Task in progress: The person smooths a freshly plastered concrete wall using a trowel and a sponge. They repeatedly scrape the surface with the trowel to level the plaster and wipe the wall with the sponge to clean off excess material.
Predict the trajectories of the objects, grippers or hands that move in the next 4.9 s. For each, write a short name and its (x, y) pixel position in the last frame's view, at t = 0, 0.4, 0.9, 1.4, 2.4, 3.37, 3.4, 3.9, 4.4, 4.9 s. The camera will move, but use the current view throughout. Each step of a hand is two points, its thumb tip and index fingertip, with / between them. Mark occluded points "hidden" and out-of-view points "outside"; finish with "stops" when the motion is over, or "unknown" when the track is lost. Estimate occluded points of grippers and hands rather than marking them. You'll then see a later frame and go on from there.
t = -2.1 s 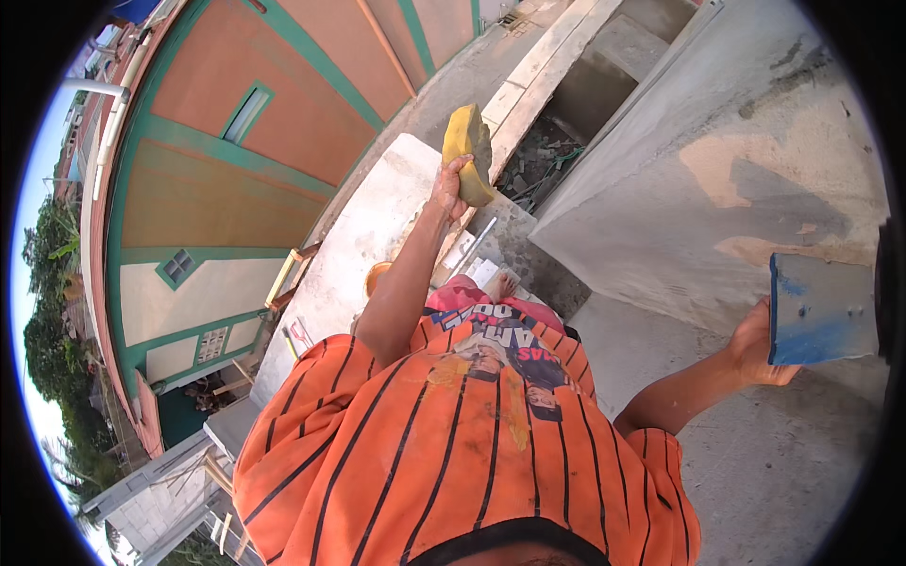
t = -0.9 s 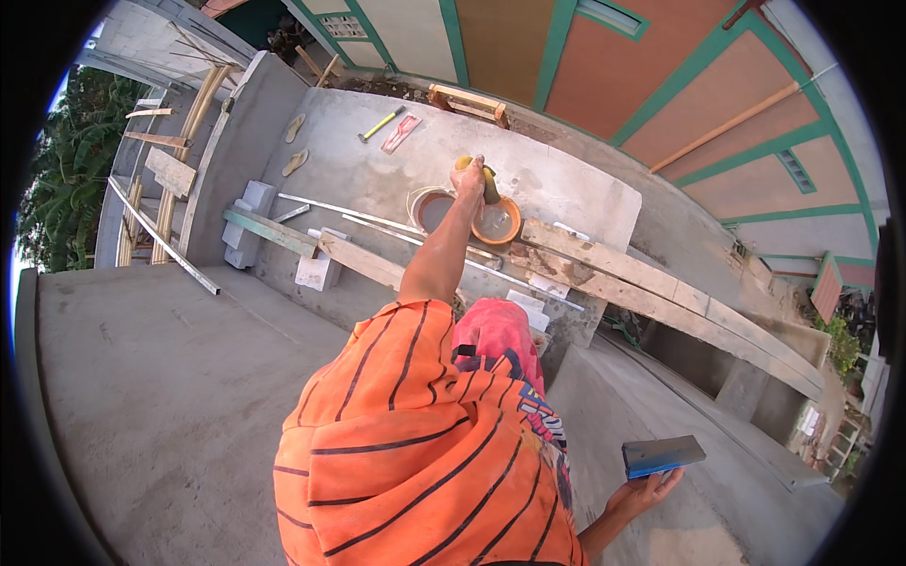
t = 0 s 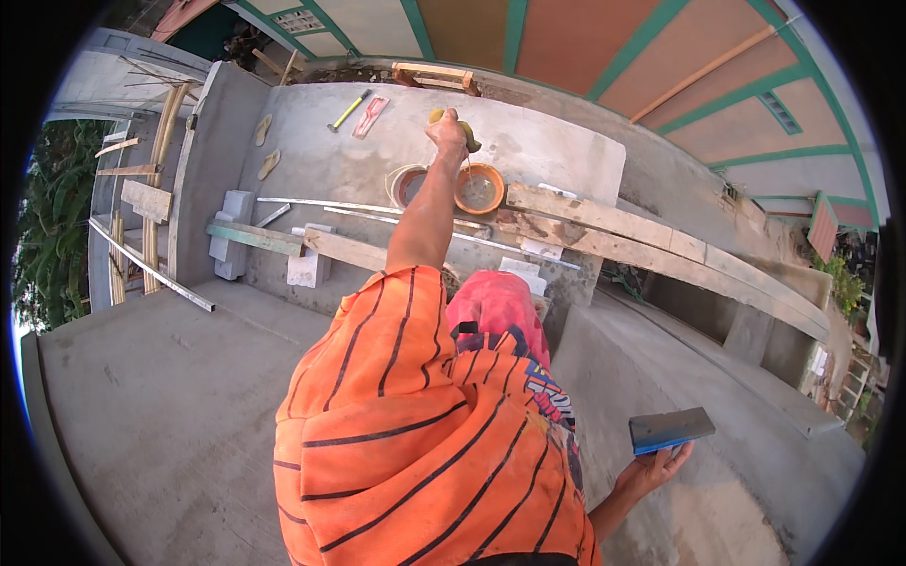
yellow sponge: (457, 130) (467, 137) hidden hidden hidden (791, 349) (791, 354) (784, 318) (774, 310) (776, 304)
blue trowel with wooden handle: (671, 430) (664, 440) hidden hidden hidden outside outside hidden hidden hidden
left hand: (453, 110)/(453, 116) (499, 106)/(497, 110) (631, 240)/(626, 240) (631, 245)/(624, 244) (619, 209)/(611, 216) (820, 330)/(814, 345) (820, 336)/(813, 350) (809, 299)/(806, 320) (801, 291)/(799, 307) (802, 286)/(801, 302)
right hand: (669, 443)/(690, 434) (662, 451)/(686, 443) outside unknown

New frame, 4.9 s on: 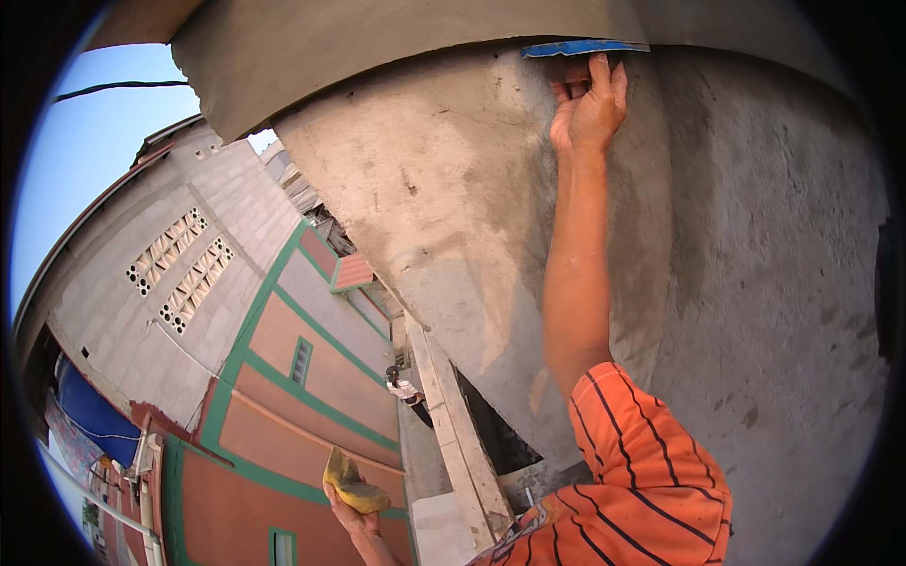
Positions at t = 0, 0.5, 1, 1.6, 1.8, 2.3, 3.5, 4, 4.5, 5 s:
yellow sponge: (353, 484) (370, 453) (339, 471) (342, 491) (348, 474) (303, 458) (323, 484) (323, 492) (322, 490) (325, 447)
blue trowel with wooden handle: (580, 52) (363, 360) (567, 142) (457, 33) (275, 134) (400, 388) (578, 48) (551, 65) (391, 116) (409, 453)
left hand: (325, 481)/(335, 465) (339, 451)/(355, 433) (310, 473)/(321, 456) (314, 492)/(324, 476) (320, 474)/(332, 456) (273, 465)/(285, 439) (292, 491)/(302, 471) (295, 498)/(303, 477) (290, 494)/(299, 473) (295, 453)/(309, 429)
right hand: (597, 58)/(607, 50) (376, 374)/(357, 325) (569, 151)/(590, 111) (467, 33)/outside (307, 155)/(287, 105) (416, 397)/(391, 363) (591, 50)/(591, 48) (567, 66)/(583, 64) (396, 114)/(436, 92) (418, 448)/(382, 432)

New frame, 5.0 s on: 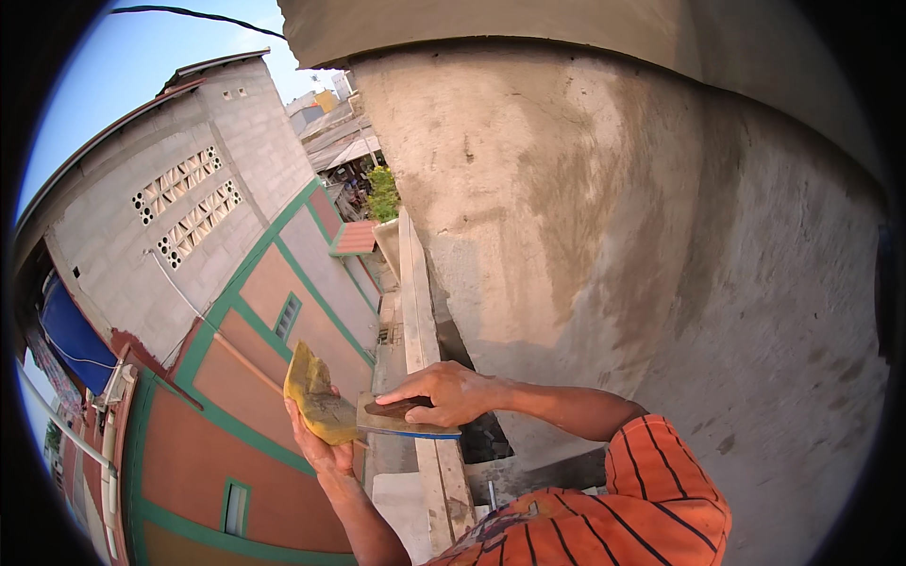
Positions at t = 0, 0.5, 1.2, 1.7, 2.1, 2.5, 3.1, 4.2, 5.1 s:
yellow sponge: (317, 398) (343, 389) (321, 422) (317, 487) (331, 417) (292, 384) (282, 407) (263, 459) (291, 416)
blue trowel with wooden handle: (405, 415) (415, 52) (545, 36) (657, 33) (288, 128) (393, 396) (605, 66) (626, 62) (337, 429)
left hand: (286, 399)/(304, 378) (308, 388)/(326, 368) (292, 421)/(306, 403) (290, 487)/(300, 470) (300, 416)/(315, 395) (260, 391)/(277, 366) (252, 412)/(265, 389) (236, 466)/(246, 445) (270, 422)/(285, 403)
right hand: (415, 411)/(381, 390) (434, 67)/(425, 22) (559, 49)/(563, 10) (656, 28)/(682, 18) (308, 146)/(302, 103) (403, 394)/(375, 366) (625, 70)/(638, 79) (639, 70)/(652, 78) (348, 432)/(322, 412)

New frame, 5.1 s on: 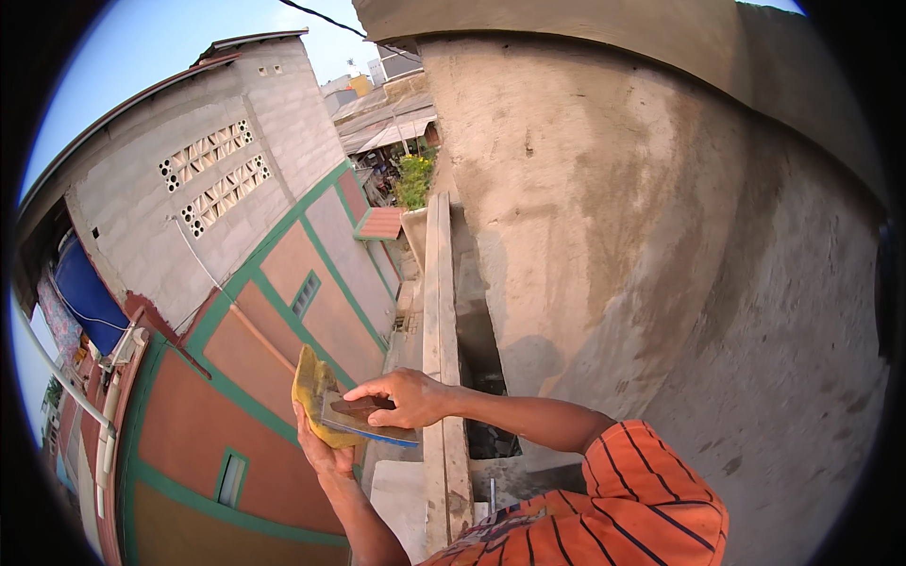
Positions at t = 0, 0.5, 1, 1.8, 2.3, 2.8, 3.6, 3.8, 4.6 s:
yellow sponge: (317, 398) (292, 424) (272, 464) (265, 451) (277, 464) (286, 453) (295, 465) (302, 468) (328, 431)
blue trowel with wooden handle: (367, 416) (559, 64) (446, 47) (346, 324) (415, 62) (489, 38) (434, 65) (424, 44) (626, 103)
left hand: (295, 402)/(313, 384) (261, 426)/(274, 405) (247, 471)/(255, 451) (240, 460)/(249, 437) (251, 471)/(258, 449) (259, 460)/(270, 437) (272, 468)/(280, 449) (276, 470)/(286, 451) (301, 429)/(318, 412)
right hand: (378, 420)/(352, 397) (557, 67)/(599, 76) (443, 51)/(497, 49) (350, 332)/(338, 284) (418, 65)/(449, 58) (497, 41)/(522, 46) (443, 67)/(472, 54) (425, 50)/(458, 44) (638, 97)/(652, 82)

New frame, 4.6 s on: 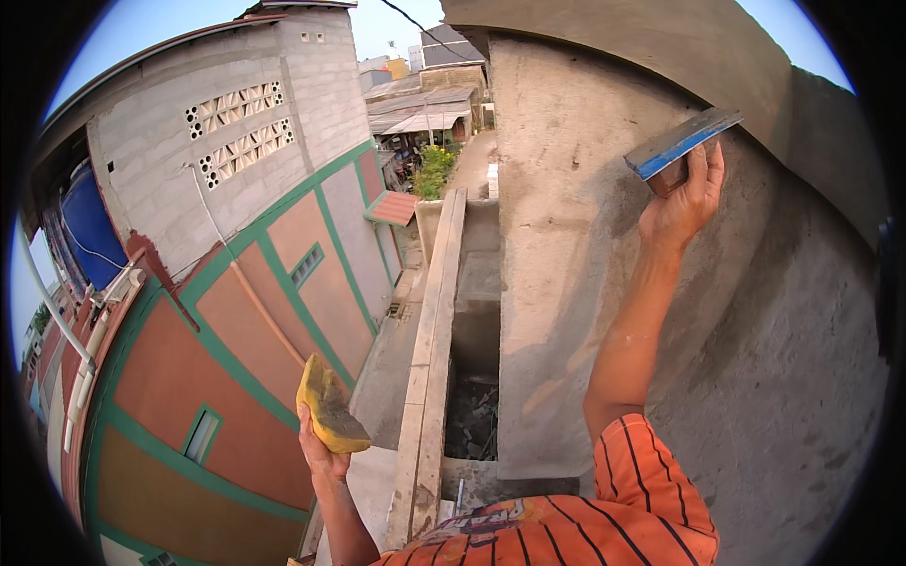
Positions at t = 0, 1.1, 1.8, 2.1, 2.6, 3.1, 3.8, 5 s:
yellow sponge: (327, 408) (351, 427) (346, 418) (346, 426) (343, 415) (328, 421) (321, 435) (330, 438)
blue trowel with wooden handle: (679, 146) (479, 15) (571, 40) (684, 16) (680, 33) (725, 61) (772, 154) (493, 18)
left hand: (299, 401)/(319, 386) (324, 422)/(342, 406) (322, 413)/(341, 401) (321, 420)/(337, 407) (320, 410)/(337, 398) (303, 417)/(320, 406) (297, 428)/(315, 418) (308, 435)/(317, 421)
right hand: (692, 144)/(705, 131) (504, 19)/outside (573, 47)/(590, 17) (687, 14)/outside (682, 26)/(705, 12) (722, 55)/(742, 41) (776, 149)/(790, 148) outside

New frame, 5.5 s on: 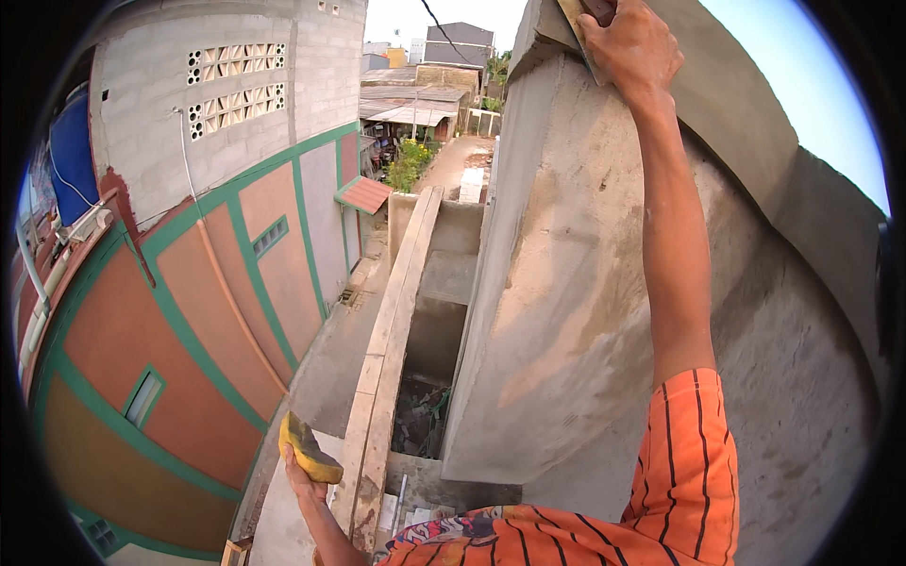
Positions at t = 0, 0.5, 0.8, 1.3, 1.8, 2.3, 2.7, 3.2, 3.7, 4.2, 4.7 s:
yellow sponge: (307, 449) (358, 413) (333, 390) (341, 419) (341, 425) (341, 427) (346, 419) (331, 418) (307, 436) (297, 476) (377, 417)
blue trowel with wooden handle: (589, 21) (418, 323) (460, 351) (608, 50) (596, 52) (598, 40) (575, 29) (594, 30) (691, 84) (759, 171) (378, 369)
left hand: (285, 441)/(298, 429) (328, 406)/(351, 394) (308, 384)/(329, 371) (317, 413)/(334, 400) (316, 417)/(333, 404) (317, 420)/(335, 407) (323, 413)/(341, 400) (310, 414)/(326, 401) (286, 431)/(300, 418) (273, 464)/(283, 452) (340, 382)/(363, 370)
right hand: (608, 16)/outside (435, 319)/(415, 283) (476, 352)/(442, 342) (617, 64)/(587, 37) (609, 63)/(576, 33) (602, 47)/(578, 25) (572, 30)/(555, 6) (595, 29)/(589, 5) (692, 80)/(690, 59) (757, 158)/(763, 144) (387, 384)/(368, 350)

